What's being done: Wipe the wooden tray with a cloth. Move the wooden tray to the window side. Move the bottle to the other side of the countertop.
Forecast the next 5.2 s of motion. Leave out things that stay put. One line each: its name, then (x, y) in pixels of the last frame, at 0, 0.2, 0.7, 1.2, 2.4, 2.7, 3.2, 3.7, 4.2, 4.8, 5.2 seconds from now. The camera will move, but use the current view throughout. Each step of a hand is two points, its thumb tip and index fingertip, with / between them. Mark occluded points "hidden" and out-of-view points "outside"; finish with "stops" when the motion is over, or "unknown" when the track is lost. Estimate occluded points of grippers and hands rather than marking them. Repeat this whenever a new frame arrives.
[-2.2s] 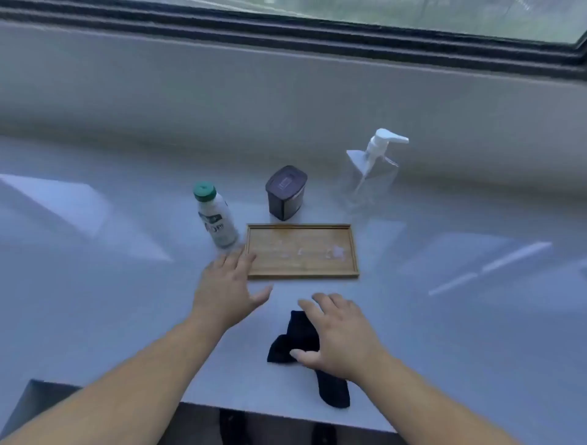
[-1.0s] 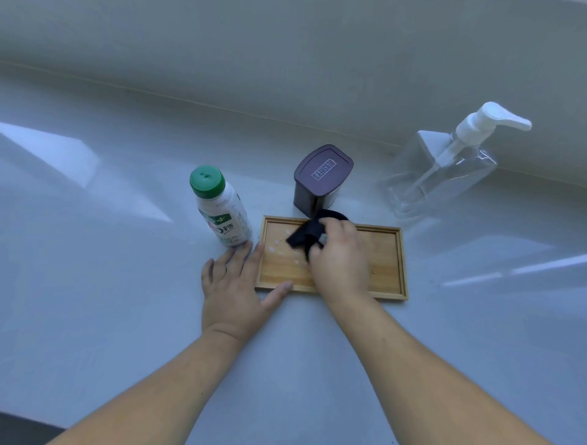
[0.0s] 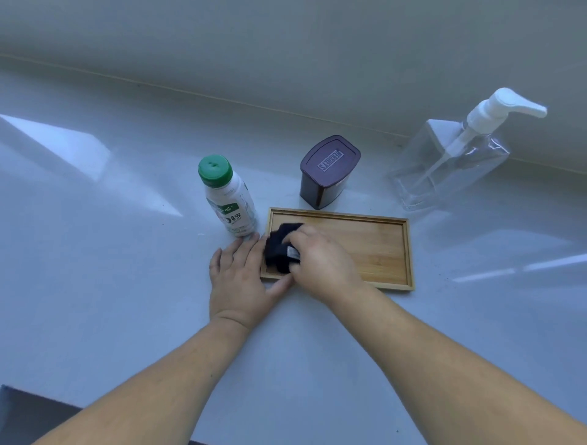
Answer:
black cloth: (282, 248) (348, 247) (349, 319) (310, 364) (327, 357) stops
wooden tray: (338, 249) (338, 249) (338, 249) (338, 249) (438, 272) (524, 271) (554, 204) (539, 187) stops
left hand: (290, 272)/(261, 242) (292, 271)/(260, 239) (286, 276)/(258, 242) (281, 312)/(272, 288) (380, 282)/(375, 264) (498, 279)/(473, 251) (569, 195)/(537, 191) (541, 176)/(518, 178) (575, 225)/(539, 206) (199, 239)/(158, 219) (236, 202)/(212, 179)
right hand: (298, 263)/(288, 244) (366, 266)/(359, 247) (379, 362)/(367, 336) (318, 407)/(322, 356) outside/(513, 282) outside outside outside outside (287, 238)/(297, 221) (249, 205)/(245, 205)

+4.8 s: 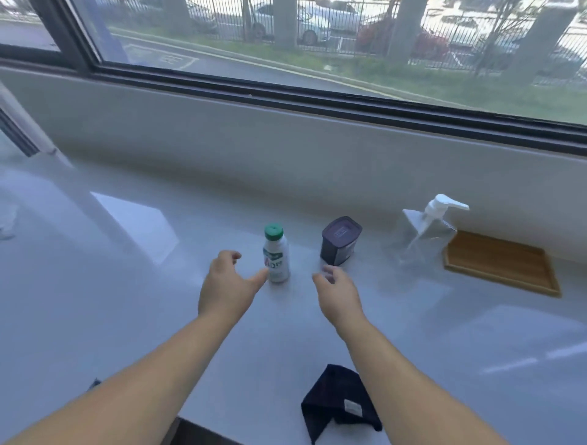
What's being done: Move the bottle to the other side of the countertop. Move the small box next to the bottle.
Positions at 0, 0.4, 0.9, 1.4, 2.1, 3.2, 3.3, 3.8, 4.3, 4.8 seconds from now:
white bottle with green cap: (276, 254) (278, 254) (72, 272) outside outside hidden hidden hidden hidden outside
small box with purple lid: (340, 241) (340, 241) hidden hidden hidden (348, 233) (349, 234) (304, 231) outside outside
left hand: (266, 268)/(239, 258) (283, 253)/(268, 238) (55, 274)/(32, 268) outside outside (358, 249)/(343, 221) (359, 247)/(344, 224) (308, 239)/(299, 214) outside outside
right hand: (316, 274)/(322, 266) (289, 256)/(286, 258) (89, 279)/(89, 281) outside outside (359, 260)/(367, 257) (361, 255)/(365, 255) (314, 243)/(306, 246) (23, 333)/(14, 337) outside

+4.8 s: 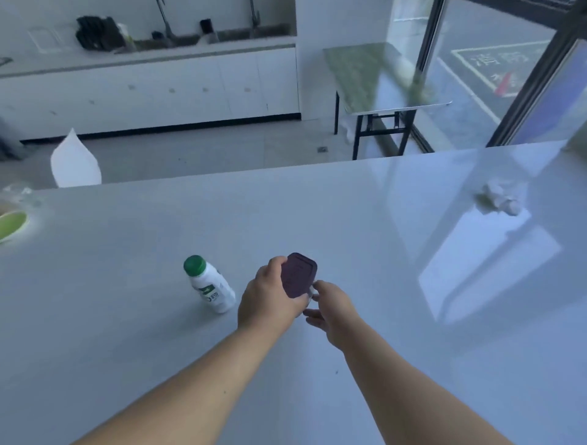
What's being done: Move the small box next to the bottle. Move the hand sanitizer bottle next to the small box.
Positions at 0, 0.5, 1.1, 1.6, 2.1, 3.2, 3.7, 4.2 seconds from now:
small box with purple lid: (298, 278) (277, 290) hidden hidden hidden (275, 291) stops
clear hand sanitizer pump bottle: hidden hidden hidden hidden hidden outside (313, 218) (309, 217)
left hand: (308, 292)/(285, 259) (287, 302)/(264, 273) outside unknown
right hand: (313, 289)/(305, 288) (291, 296)/(288, 295) outside unknown

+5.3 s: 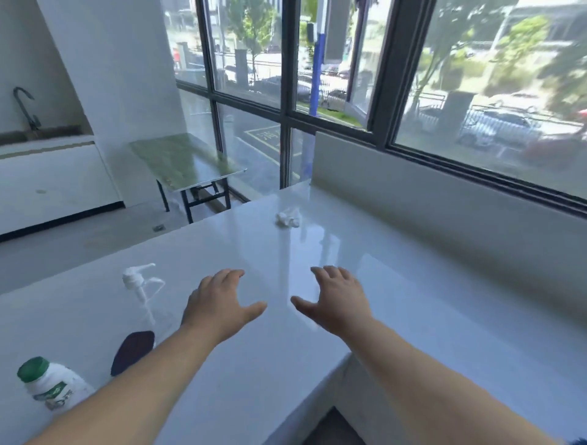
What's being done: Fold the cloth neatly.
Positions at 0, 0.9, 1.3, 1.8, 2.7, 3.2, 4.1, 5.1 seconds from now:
left hand: (265, 298)/(241, 268) outside outside outside outside outside outside outside
right hand: (294, 297)/(314, 268) outside outside outside outside outside outside outside

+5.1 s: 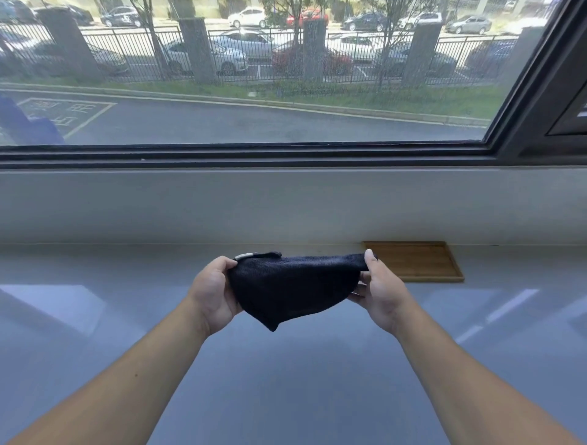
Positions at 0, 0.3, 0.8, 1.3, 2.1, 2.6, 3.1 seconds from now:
black cloth: (293, 286) (297, 307) (298, 297) (303, 288) (309, 333) (309, 313) (305, 323)
left hand: (236, 266)/(257, 260) (240, 286)/(247, 285) (224, 277)/(237, 275) (233, 286)/(243, 278) (311, 288)/(307, 301) (275, 272)/(278, 275) (287, 316)/(269, 304)
right hand: (366, 252)/(348, 264) (342, 305)/(338, 289) (358, 288)/(352, 270) (368, 280)/(365, 278) (310, 292)/(303, 302) (313, 305)/(301, 291) (326, 317)/(330, 304)

